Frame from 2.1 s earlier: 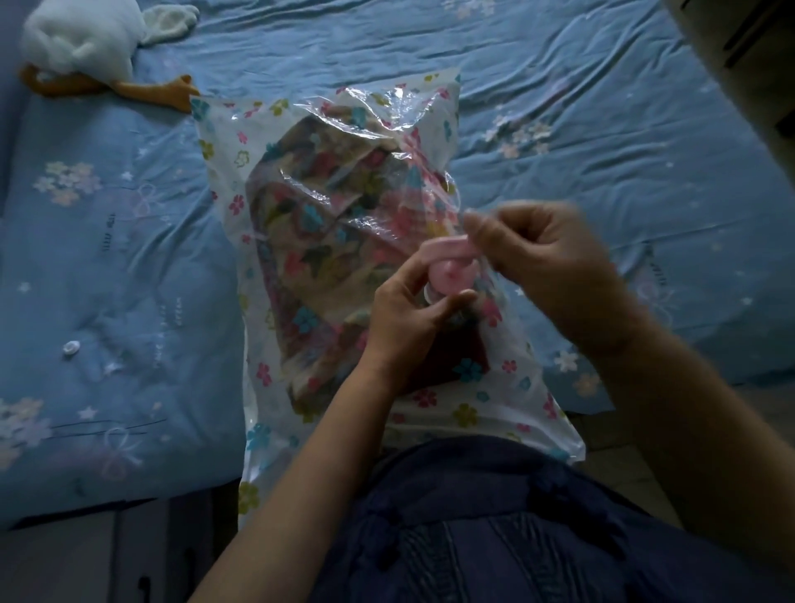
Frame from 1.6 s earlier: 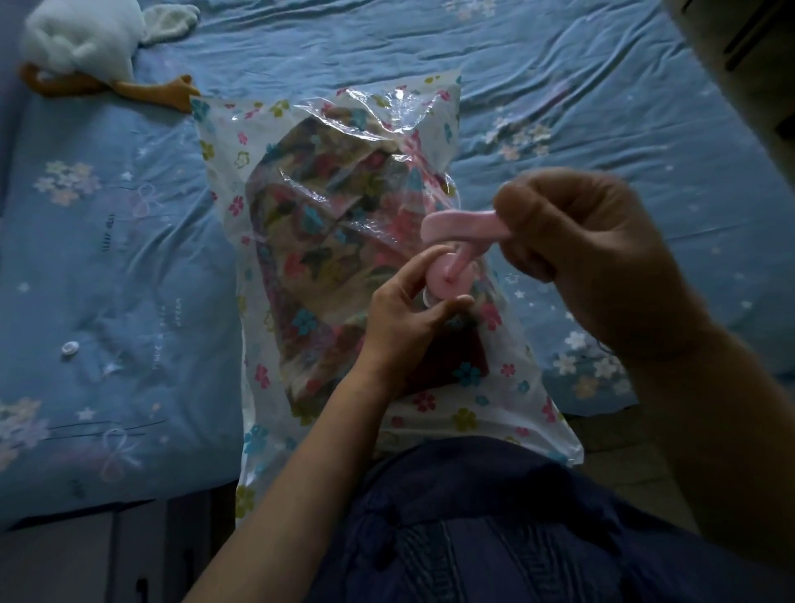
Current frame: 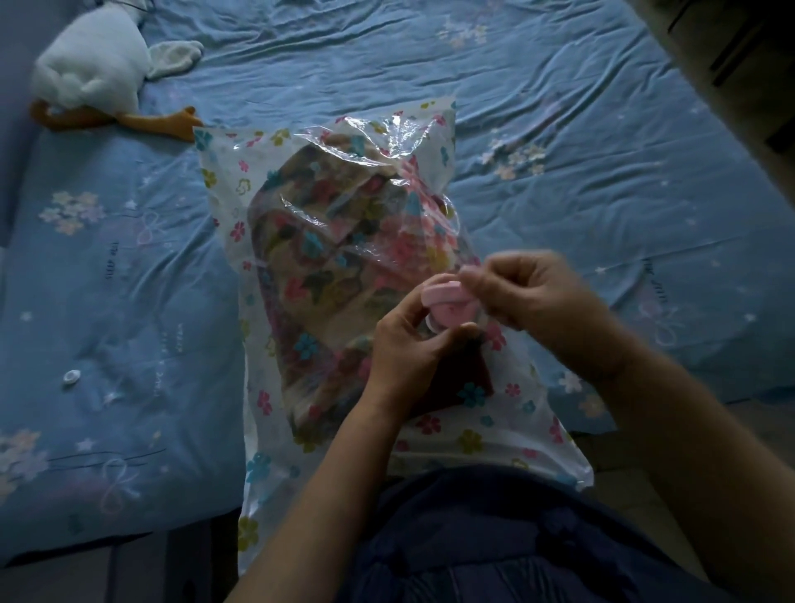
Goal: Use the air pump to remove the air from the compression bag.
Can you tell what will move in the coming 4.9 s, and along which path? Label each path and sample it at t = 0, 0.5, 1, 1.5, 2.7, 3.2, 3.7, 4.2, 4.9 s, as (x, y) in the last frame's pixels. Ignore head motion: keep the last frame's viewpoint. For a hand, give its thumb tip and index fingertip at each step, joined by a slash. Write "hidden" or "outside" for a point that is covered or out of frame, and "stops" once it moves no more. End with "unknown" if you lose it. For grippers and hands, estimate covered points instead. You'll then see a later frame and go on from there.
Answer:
pink hand air pump: (452, 306) (456, 294) (456, 290) (453, 298) (456, 295) (453, 308) (451, 309) (454, 311) (456, 301)
right hand: (465, 275)/(481, 311) (485, 246)/(515, 290) (505, 225)/(527, 266) (476, 235)/(488, 283) (552, 191)/(523, 244) (464, 259)/(489, 298) (451, 279)/(469, 314) (451, 279)/(480, 312) (496, 209)/(514, 263)

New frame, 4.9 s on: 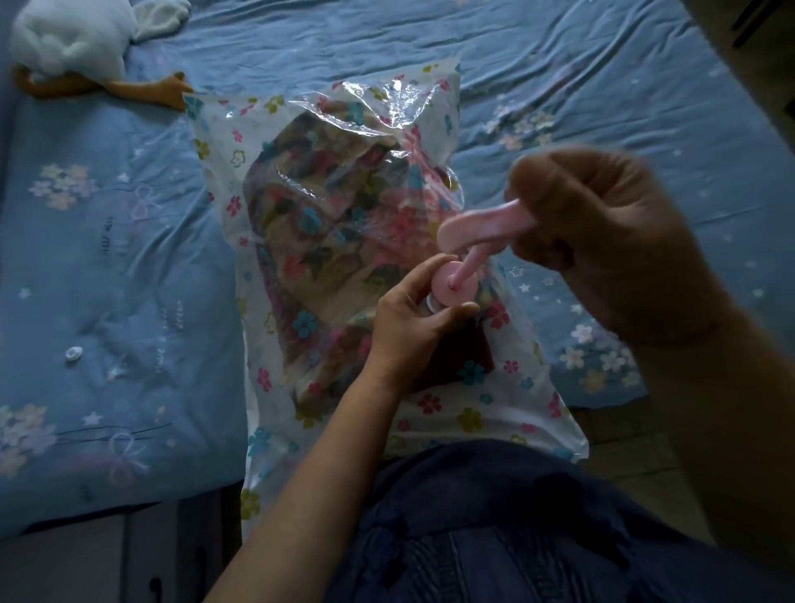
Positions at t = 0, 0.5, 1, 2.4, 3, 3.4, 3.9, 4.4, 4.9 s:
right hand: (506, 172)/(524, 232) (463, 229)/(483, 271) (454, 253)/(482, 289) (465, 220)/(489, 260) (489, 205)/(512, 249) (517, 173)/(516, 228) (470, 229)/(490, 271) (457, 256)/(489, 287) (460, 265)/(489, 290)

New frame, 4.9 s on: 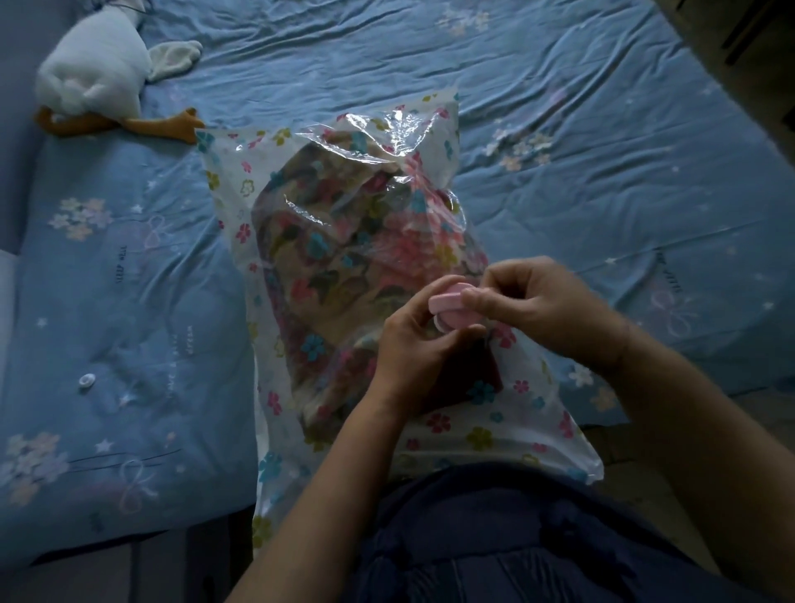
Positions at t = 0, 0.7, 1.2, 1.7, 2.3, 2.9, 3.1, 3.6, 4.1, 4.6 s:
pink hand air pump: (456, 308) (461, 300) (452, 299) (455, 306) (461, 291) (463, 298) (457, 298) (462, 293) stops
right hand: (461, 293)/(491, 316) (476, 261)/(511, 293) (462, 284)/(483, 309) (466, 300)/(480, 321) (510, 228)/(534, 271) (484, 257)/(501, 292) (472, 273)/(488, 303) (494, 243)/(534, 280) (510, 243)/(545, 286) (517, 238)/(540, 275)

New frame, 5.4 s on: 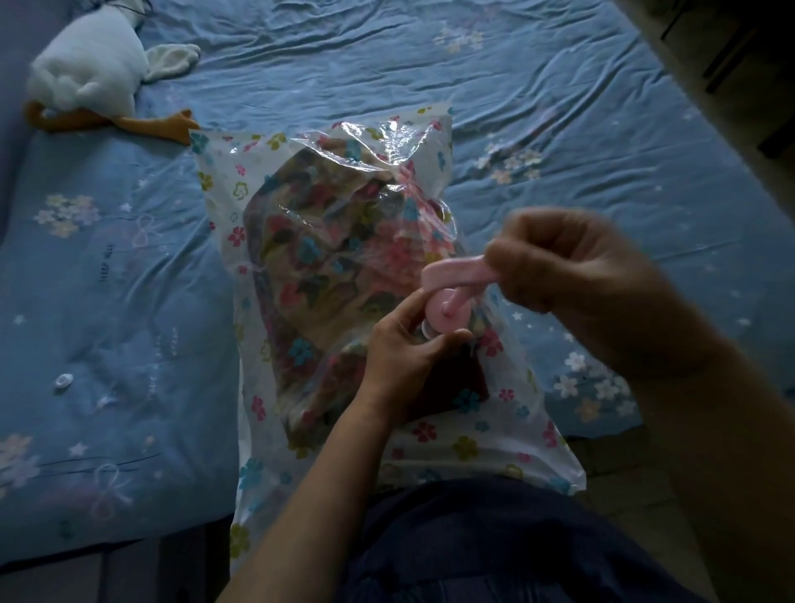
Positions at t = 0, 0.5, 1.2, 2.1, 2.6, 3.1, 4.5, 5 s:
right hand: (490, 252)/(509, 287) (506, 248)/(524, 286) (455, 296)/(474, 319) (468, 255)/(486, 298) (479, 236)/(498, 286) (486, 219)/(511, 274) (472, 233)/(506, 283) (446, 274)/(485, 305)

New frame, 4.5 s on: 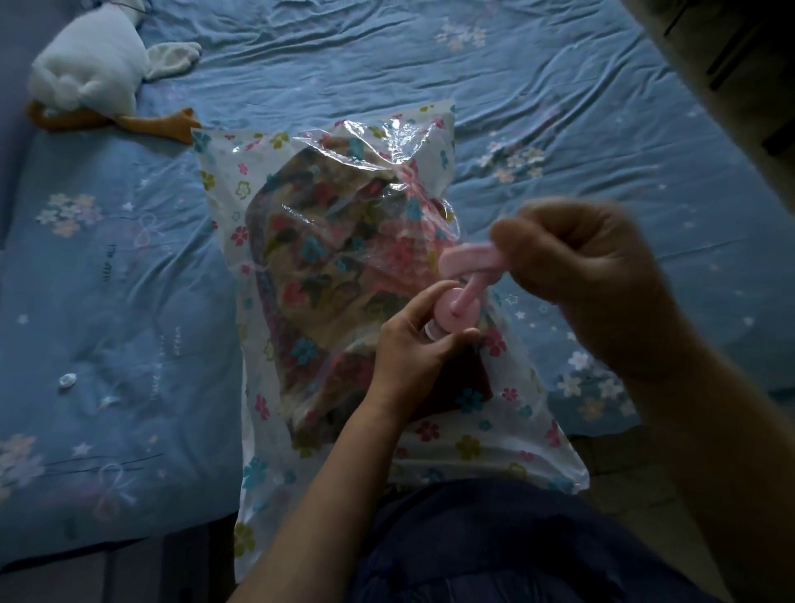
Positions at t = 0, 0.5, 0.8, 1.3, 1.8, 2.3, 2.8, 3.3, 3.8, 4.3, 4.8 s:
pink hand air pump: (461, 301) (458, 310) (462, 300) (464, 301) (461, 309) (458, 310) (457, 316) (454, 309) (456, 298) (459, 294) (464, 282)
right hand: (480, 234)/(514, 284) (453, 275)/(492, 305) (510, 213)/(540, 275) (496, 230)/(526, 279) (462, 268)/(498, 304) (458, 278)/(501, 313) (457, 287)/(498, 315) (455, 274)/(497, 313) (470, 258)/(519, 301) (489, 248)/(526, 293) (506, 205)/(541, 263)

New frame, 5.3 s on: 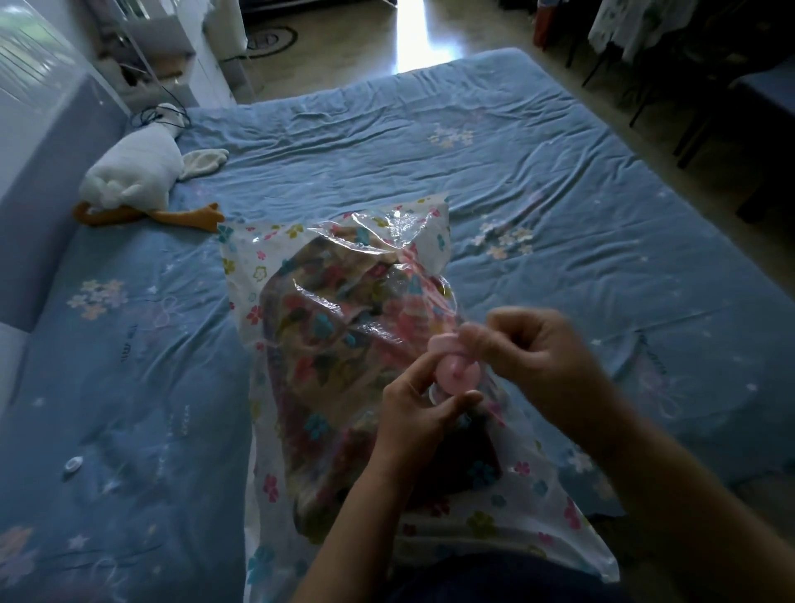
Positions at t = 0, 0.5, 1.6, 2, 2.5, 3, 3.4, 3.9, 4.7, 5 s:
pink hand air pump: (456, 368) (454, 376) (460, 372) (456, 385) (460, 372) (463, 372) (458, 372) (458, 375) (454, 374) (451, 385)
right hand: (458, 333)/(497, 370) (449, 346)/(485, 383) (468, 312)/(519, 365) (445, 346)/(500, 381) (478, 313)/(506, 365) (515, 296)/(525, 348) (470, 319)/(519, 365) (508, 312)/(522, 360) (457, 335)/(497, 375) (448, 357)/(486, 390)

